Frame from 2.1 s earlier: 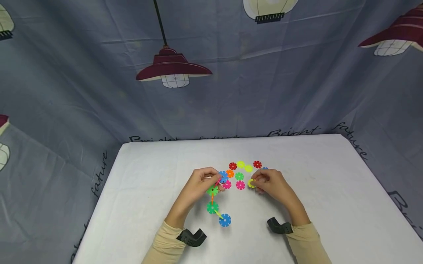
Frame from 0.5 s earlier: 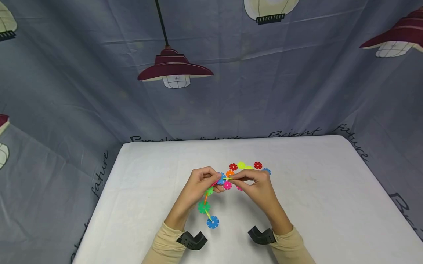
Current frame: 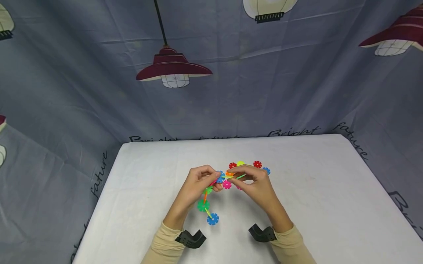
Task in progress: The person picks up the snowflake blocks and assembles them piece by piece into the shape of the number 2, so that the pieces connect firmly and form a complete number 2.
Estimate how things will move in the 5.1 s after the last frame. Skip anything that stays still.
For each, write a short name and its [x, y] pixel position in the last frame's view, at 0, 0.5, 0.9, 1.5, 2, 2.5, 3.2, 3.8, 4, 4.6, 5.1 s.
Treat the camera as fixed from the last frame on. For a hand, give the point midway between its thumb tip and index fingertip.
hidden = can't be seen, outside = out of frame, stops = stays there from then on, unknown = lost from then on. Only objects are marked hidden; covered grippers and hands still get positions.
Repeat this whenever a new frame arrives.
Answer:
pink snowflake block: [239, 187] [239, 187] [240, 185] [234, 178] [236, 175] [236, 175] [235, 175] [235, 174] [235, 174] [235, 174] [233, 172]
right hand: [233, 179] [245, 184] [245, 186] [240, 178] [243, 174] [242, 173] [240, 174] [240, 173] [240, 173] [240, 173] [240, 168]

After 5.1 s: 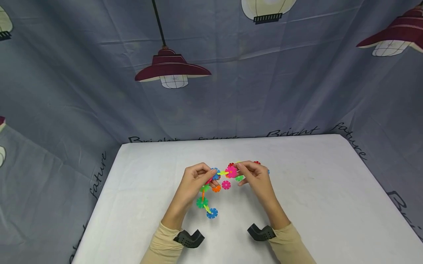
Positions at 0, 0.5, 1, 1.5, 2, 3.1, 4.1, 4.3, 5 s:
pink snowflake block: [226, 185] [226, 185] [226, 186] [237, 175] [239, 172] [238, 175] [235, 172] stops
right hand: [239, 168] [229, 185] [231, 187] [242, 176] [246, 175] [243, 177] [245, 177] [244, 177] [249, 172]

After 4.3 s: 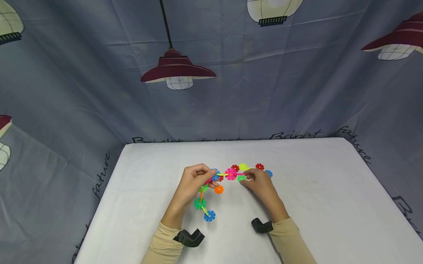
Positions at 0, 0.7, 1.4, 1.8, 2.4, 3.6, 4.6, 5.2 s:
multicolored snowflake block chain: [205, 188] [205, 188] [209, 182] stops
light green snowflake block: [242, 179] [247, 175] [249, 175] [249, 176] [249, 176] [250, 175] [246, 173] [246, 174]
right hand: [247, 179] [252, 174] [255, 174] [253, 176] [253, 174] [263, 176] [260, 175] [258, 179]

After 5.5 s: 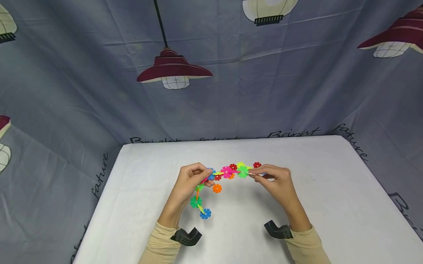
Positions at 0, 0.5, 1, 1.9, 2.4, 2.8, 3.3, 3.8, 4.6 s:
multicolored snowflake block chain: [208, 178] [209, 179] [214, 185] [208, 207] [206, 209] [206, 209] [206, 208] [205, 208] [201, 208]
pink snowflake block: [227, 172] [228, 173] [229, 178] [219, 198] [217, 200] stops
pink snowflake block: [235, 172] [236, 173] [237, 177] [224, 194] hidden hidden hidden hidden hidden
light green snowflake block: [243, 172] [244, 172] [245, 174] [230, 190] [228, 192] stops
white snowflake block: [252, 174] [254, 173] [253, 172] [238, 186] [234, 188] [235, 190] [234, 188] stops
blue snowflake block: [265, 173] [265, 173] [265, 173] [265, 173] [266, 173] [266, 173] [249, 179] [242, 182] [239, 183]
left hand: [215, 174] [216, 176] [220, 180] [231, 188] stops
right hand: [255, 177] [256, 176] [257, 177] [240, 190] [250, 177] [271, 173] [255, 177] [246, 180] [244, 183]

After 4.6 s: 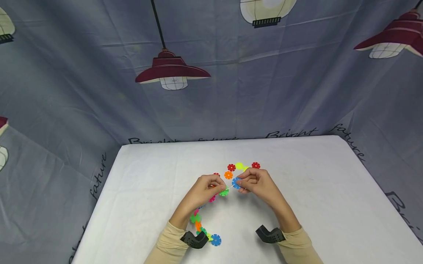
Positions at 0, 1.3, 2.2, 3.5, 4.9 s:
multicolored snowflake block chain: [200, 208] [203, 200] [207, 179] [204, 172] [204, 172]
yellow snowflake block: hidden [209, 198] [208, 185] [205, 177] [205, 177]
pink snowflake block: [212, 199] [216, 198] [210, 191] [206, 183] [206, 183]
pink snowflake block: hidden [223, 196] [211, 198] [207, 189] [207, 189]
light green snowflake block: [224, 192] [229, 197] [212, 204] [208, 196] [207, 196]
white snowflake block: [230, 188] [236, 197] [212, 212] [208, 202] [207, 203]
blue snowflake block: [237, 183] [243, 199] [213, 220] [209, 209] [208, 211]
orange snowflake block: [216, 189] [216, 189] [216, 189] [216, 194] [214, 204]
left hand: [230, 189] [200, 210] [201, 166] [211, 212] [211, 212]
right hand: [242, 183] [246, 198] [219, 216] [221, 194] [217, 206]

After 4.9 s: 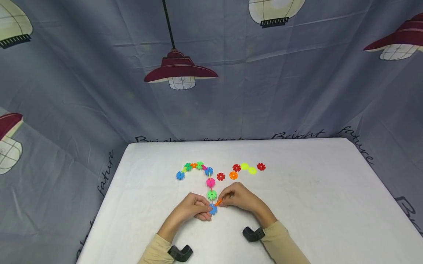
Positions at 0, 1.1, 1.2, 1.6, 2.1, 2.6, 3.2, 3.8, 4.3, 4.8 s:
multicolored snowflake block chain: [209, 172] [209, 172] [209, 171] [208, 171] [208, 172] [208, 171] [209, 172] [209, 172] [223, 173] [223, 174]
yellow snowflake block: [210, 177] [210, 177] [210, 177] [210, 177] [210, 177] [210, 177] [210, 177] [210, 177] [222, 178] [222, 179]
pink snowflake block: [211, 183] [211, 183] [211, 182] [211, 182] [210, 183] [210, 183] [211, 183] [211, 183] [220, 184] [221, 184]
red snowflake block: [221, 177] [221, 177] [221, 176] [219, 182] [223, 195] [222, 198] [223, 198] [222, 202] [223, 206] [223, 206]
right hand: [222, 205] [225, 179] [225, 179] [223, 183] [226, 192] [227, 197] [227, 198] [226, 202] [229, 204] [236, 178]

